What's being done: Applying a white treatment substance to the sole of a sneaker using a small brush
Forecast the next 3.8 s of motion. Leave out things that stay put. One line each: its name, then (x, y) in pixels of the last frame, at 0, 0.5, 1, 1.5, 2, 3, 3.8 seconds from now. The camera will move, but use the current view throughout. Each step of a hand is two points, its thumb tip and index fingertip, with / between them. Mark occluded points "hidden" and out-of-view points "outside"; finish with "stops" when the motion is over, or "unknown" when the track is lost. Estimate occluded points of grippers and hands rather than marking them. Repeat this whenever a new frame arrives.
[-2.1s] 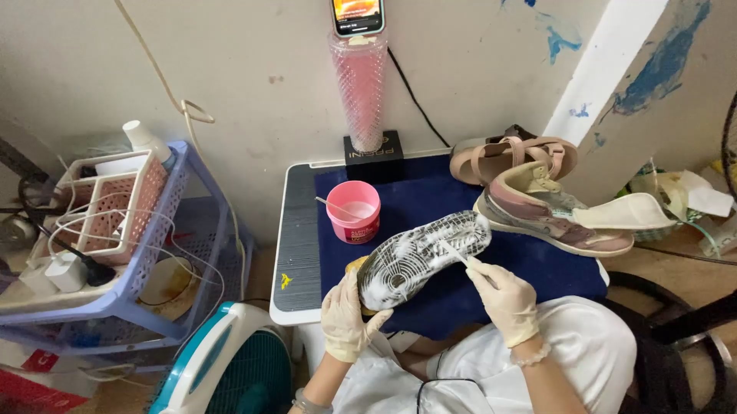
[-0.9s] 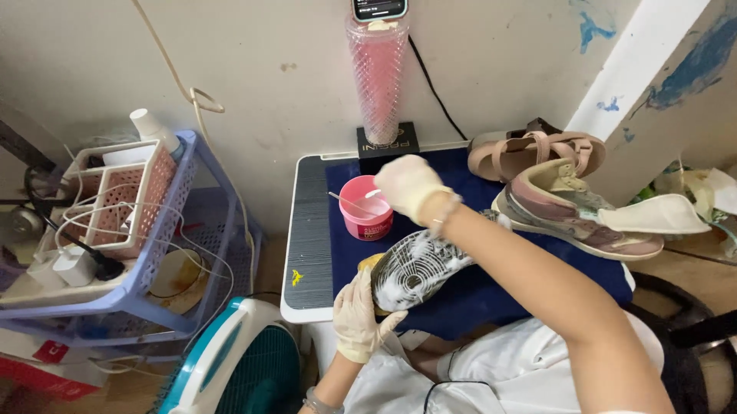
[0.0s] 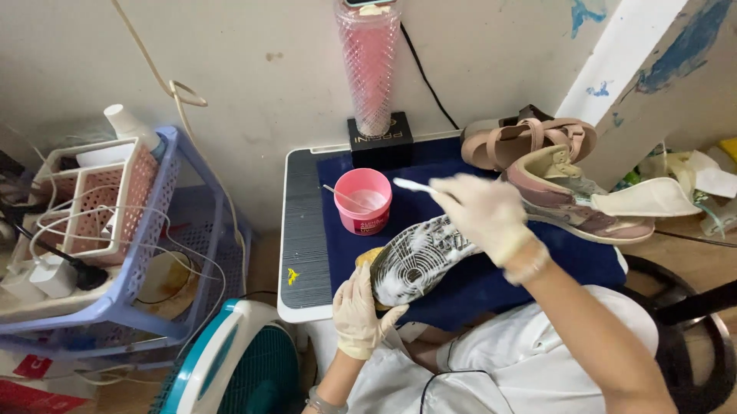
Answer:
small white toothbrush: (424, 189) (422, 291) (432, 281) (445, 251) (440, 259) (421, 293) (435, 297)
yellow sneaker with black sole: (424, 255) (437, 249) stops
right hand: (437, 191)/(432, 184) (434, 301)/(431, 285) (434, 288)/(431, 279) (447, 265)/(442, 252) (446, 268)/(439, 256) (431, 300)/(425, 285) (458, 300)/(453, 285)

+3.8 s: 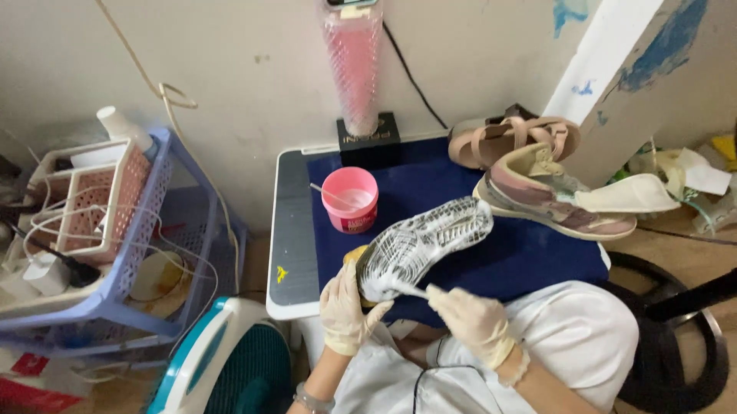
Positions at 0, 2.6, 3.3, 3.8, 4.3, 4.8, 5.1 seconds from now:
small white toothbrush: (417, 292) hidden (421, 258) (418, 269) (398, 299) (433, 263) (427, 266)

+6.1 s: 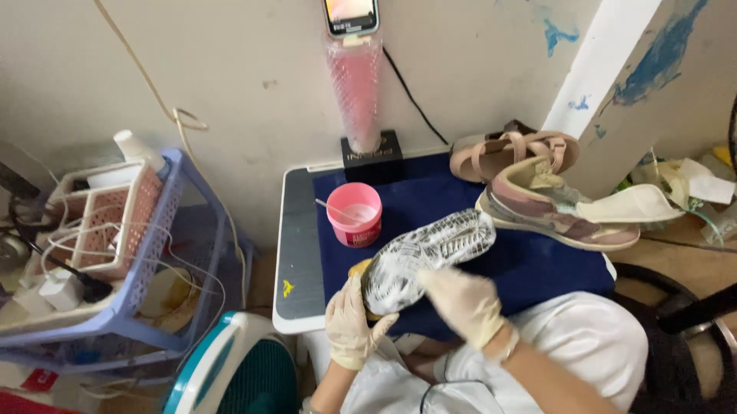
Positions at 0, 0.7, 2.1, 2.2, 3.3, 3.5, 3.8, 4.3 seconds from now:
small white toothbrush: (417, 275) (435, 292) (489, 236) (495, 233) (399, 264) (401, 261) (431, 256) (478, 257)
right hand: (422, 291)/(414, 283) (456, 300)/(452, 282) (494, 251)/(492, 246) (498, 242)/(495, 237) (409, 277)/(404, 268) (413, 280)/(406, 271) (441, 275)/(436, 268) (488, 268)/(487, 257)

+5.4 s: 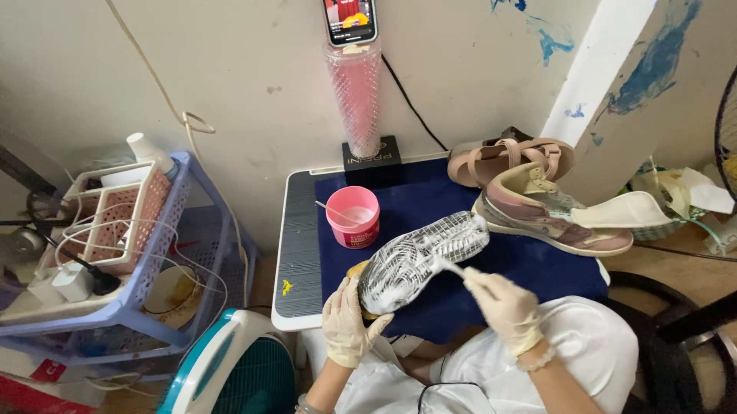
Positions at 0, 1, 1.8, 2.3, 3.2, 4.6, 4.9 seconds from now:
small white toothbrush: (457, 270) (485, 259) (481, 256) (455, 262) (427, 280) (463, 256) (478, 250)
right hand: (471, 284)/(469, 272) (494, 278)/(494, 266) (489, 276)/(489, 263) (460, 278)/(460, 266) (432, 295)/(429, 285) (472, 270)/(474, 259) (482, 265)/(483, 256)

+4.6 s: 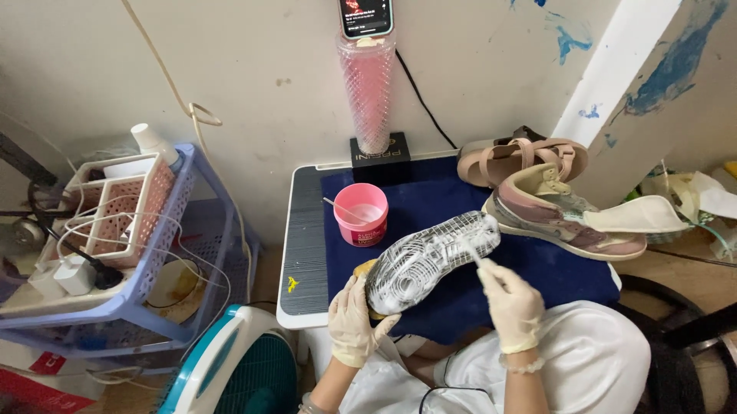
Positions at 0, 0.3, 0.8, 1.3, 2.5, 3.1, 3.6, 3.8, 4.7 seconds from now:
small white toothbrush: (477, 258) (492, 252) (459, 261) (501, 251) (501, 250) (489, 251) (497, 253) (485, 256) (499, 254)
right hand: (486, 272)/(488, 261) (496, 268)/(498, 258) (476, 274)/(476, 263) (503, 265)/(506, 255) (503, 266)/(505, 256) (495, 267)/(497, 257) (501, 267)/(502, 257) (492, 269)/(493, 259) (503, 268)/(503, 259)

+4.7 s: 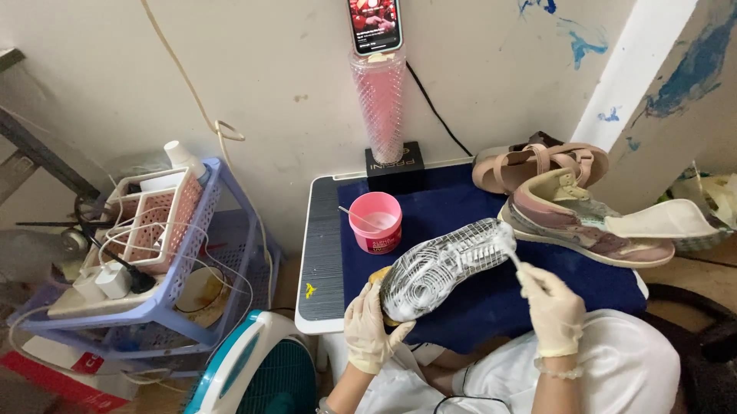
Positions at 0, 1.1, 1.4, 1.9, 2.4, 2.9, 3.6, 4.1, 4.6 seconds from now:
small white toothbrush: (516, 261) (481, 272) (508, 266) (469, 277) (433, 309) (432, 314) (481, 273) (479, 275) (466, 279)
right hand: (520, 275)/(520, 266) (492, 285)/(492, 273) (513, 279)/(513, 270) (476, 293)/(475, 281) (446, 315)/(443, 305) (443, 321)/(439, 312) (490, 290)/(488, 281) (492, 287)/(491, 278) (479, 292)/(477, 282)

